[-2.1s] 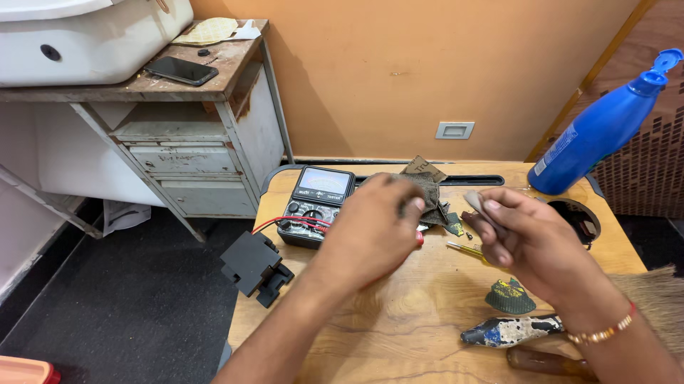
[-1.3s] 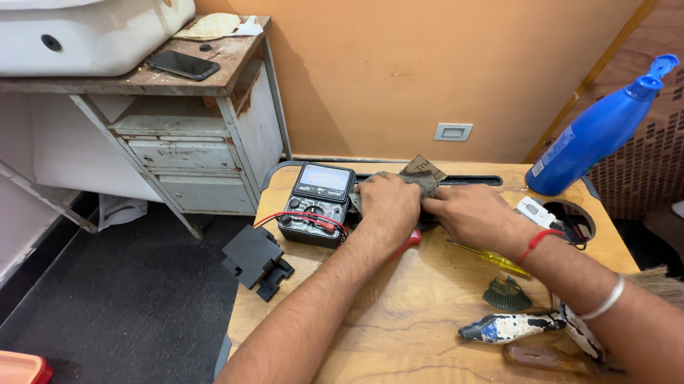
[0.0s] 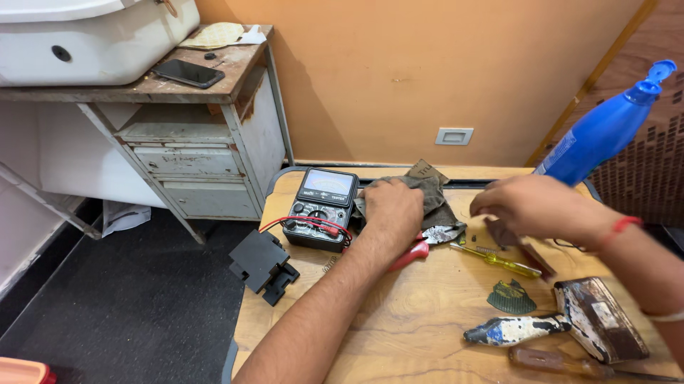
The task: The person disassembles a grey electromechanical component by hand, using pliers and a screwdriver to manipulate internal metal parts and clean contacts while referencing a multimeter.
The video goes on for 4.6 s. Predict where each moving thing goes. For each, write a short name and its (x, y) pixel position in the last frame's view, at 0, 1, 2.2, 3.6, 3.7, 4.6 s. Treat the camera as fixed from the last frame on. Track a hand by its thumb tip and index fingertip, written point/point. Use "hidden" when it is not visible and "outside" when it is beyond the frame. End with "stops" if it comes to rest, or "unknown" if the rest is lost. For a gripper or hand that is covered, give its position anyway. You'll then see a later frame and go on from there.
grey metal plate: hidden (408, 240) (404, 244) (413, 258) stops
dark grey cloth rag: (419, 194) (387, 199) stops
left hand: (411, 217)/(403, 202) (341, 191)/(411, 189) (333, 210)/(410, 208) (342, 206)/(424, 218) (341, 209)/(421, 219) (344, 213)/(415, 218)
right hand: (486, 213)/(470, 208) (446, 286)/(438, 264) (419, 300)/(402, 275) (427, 308)/(410, 281) (427, 307)/(408, 281) (415, 295)/(403, 271)

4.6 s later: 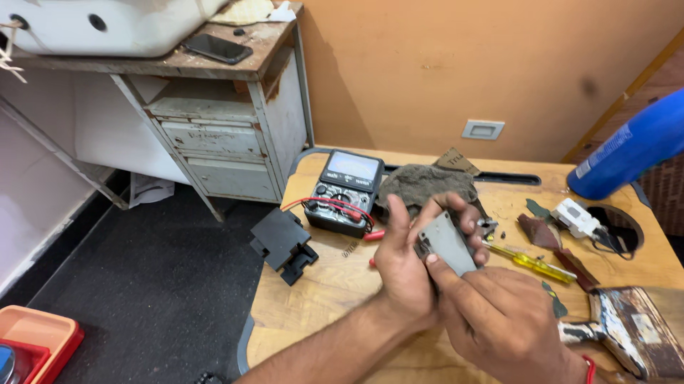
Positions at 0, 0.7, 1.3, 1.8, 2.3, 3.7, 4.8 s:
grey metal plate: (446, 245) (432, 231) (417, 230) (432, 240) (436, 245) (430, 239) (438, 217)
left hand: (377, 195)/(454, 205) (349, 190)/(428, 194) (328, 194)/(404, 186) (352, 199)/(422, 201) (358, 202)/(427, 205) (342, 196)/(415, 197) (367, 192)/(412, 176)
right hand: (447, 286)/(437, 261) (440, 282)/(428, 261) (437, 287)/(425, 265) (442, 286)/(429, 264) (442, 286)/(427, 261) (429, 281)/(419, 259) (470, 264)/(452, 270)

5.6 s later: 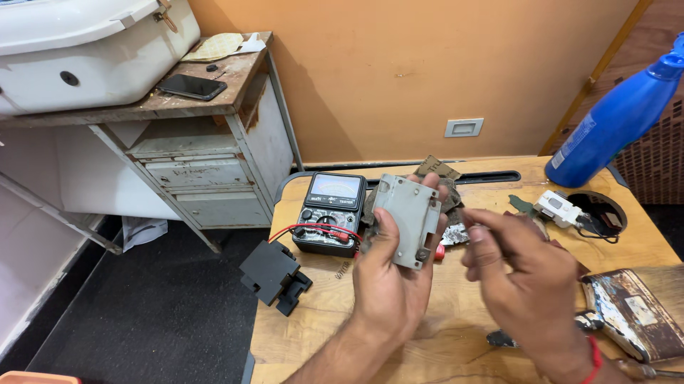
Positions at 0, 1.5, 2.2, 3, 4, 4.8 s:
grey metal plate: (406, 219) (419, 224) (422, 262) (438, 272) (444, 270) (443, 280)
left hand: (373, 210)/(414, 180) (385, 209)/(427, 195) (384, 205)/(450, 243) (395, 213)/(471, 257) (403, 210)/(484, 264) (378, 234)/(482, 246)
right hand: (472, 231)/(468, 213) (450, 259)/(439, 240) (483, 295)/(439, 265) (478, 317)/(438, 280) (509, 314)/(477, 285) (470, 263)/(461, 242)

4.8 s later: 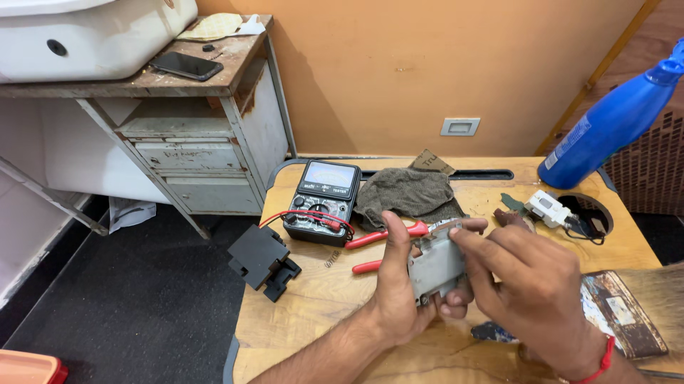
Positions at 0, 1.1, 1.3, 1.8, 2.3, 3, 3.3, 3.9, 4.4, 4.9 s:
grey metal plate: (436, 267) (437, 252) (432, 264) stops
left hand: (374, 219)/(477, 236) (387, 219)/(469, 228) (392, 221)/(470, 230) (390, 222)/(467, 238) (389, 217)/(468, 235) (392, 221)/(473, 236) (389, 219)/(472, 234) (392, 228)/(473, 254) (391, 217)/(468, 241) (403, 220)/(476, 235)
right hand: (464, 251)/(457, 230) (440, 260)/(437, 244) (449, 255)/(447, 238) (452, 251)/(446, 237) (445, 256)/(436, 244) (453, 255)/(446, 240) (452, 251)/(447, 236) (460, 240)/(452, 227) (451, 252)/(443, 241) (461, 260)/(453, 244)

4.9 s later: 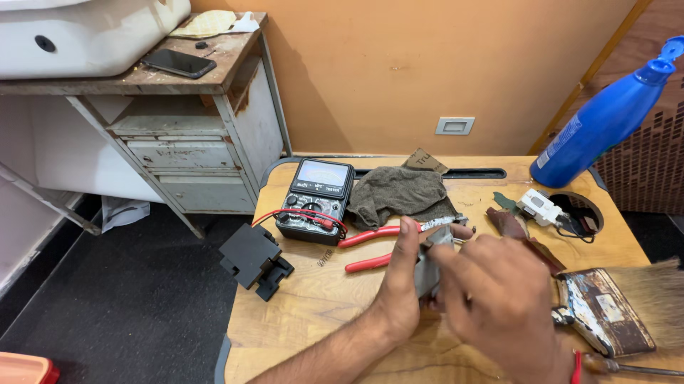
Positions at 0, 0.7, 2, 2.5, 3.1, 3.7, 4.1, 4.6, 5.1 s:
grey metal plate: (429, 267) (437, 269) (436, 268) (435, 270) (436, 270) (438, 267) (430, 274) (448, 260) (441, 279)
left hand: (398, 220)/(470, 235) (406, 226)/(472, 237) (395, 225)/(474, 235) (396, 229)/(476, 230) (404, 235)/(473, 230) (402, 234)/(473, 226) (403, 230)/(477, 228) (464, 290)/(474, 230) (462, 327)/(465, 246)
right hand: (455, 260)/(447, 244) (463, 269)/(450, 253) (474, 249)/(459, 233) (460, 257)/(455, 243) (465, 248)/(461, 237) (466, 244)/(462, 231) (461, 249)/(458, 231) (481, 248)/(483, 230) (485, 256)/(473, 236)

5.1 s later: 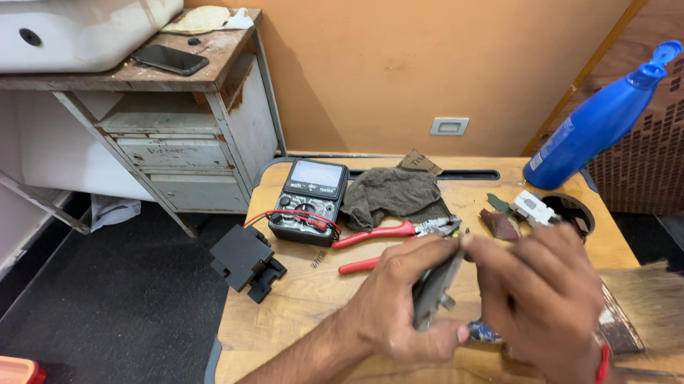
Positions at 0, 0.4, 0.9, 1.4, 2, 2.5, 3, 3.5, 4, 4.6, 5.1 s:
grey metal plate: (437, 286) (436, 287) (440, 292) (438, 293) (433, 292) (435, 292) (420, 275) (423, 275) (411, 257) (412, 253) (432, 278)
left hand: (458, 335)/(462, 252) (452, 337)/(461, 258) (457, 347)/(465, 261) (451, 344)/(465, 261) (449, 338)/(453, 251) (447, 337)/(453, 250) (444, 320)/(436, 234) (437, 316)/(436, 235) (433, 311)/(434, 236) (458, 286)/(411, 217) (461, 265)/(443, 255)
right hand: (482, 263)/(469, 242) (472, 279)/(457, 266) (487, 279)/(491, 260) (491, 261)/(478, 248) (478, 262)/(466, 249) (469, 279)/(461, 265) (497, 248)/(500, 236) (461, 298)/(450, 283) (468, 296)/(448, 275) (497, 253)/(473, 247) (502, 251)/(484, 256)

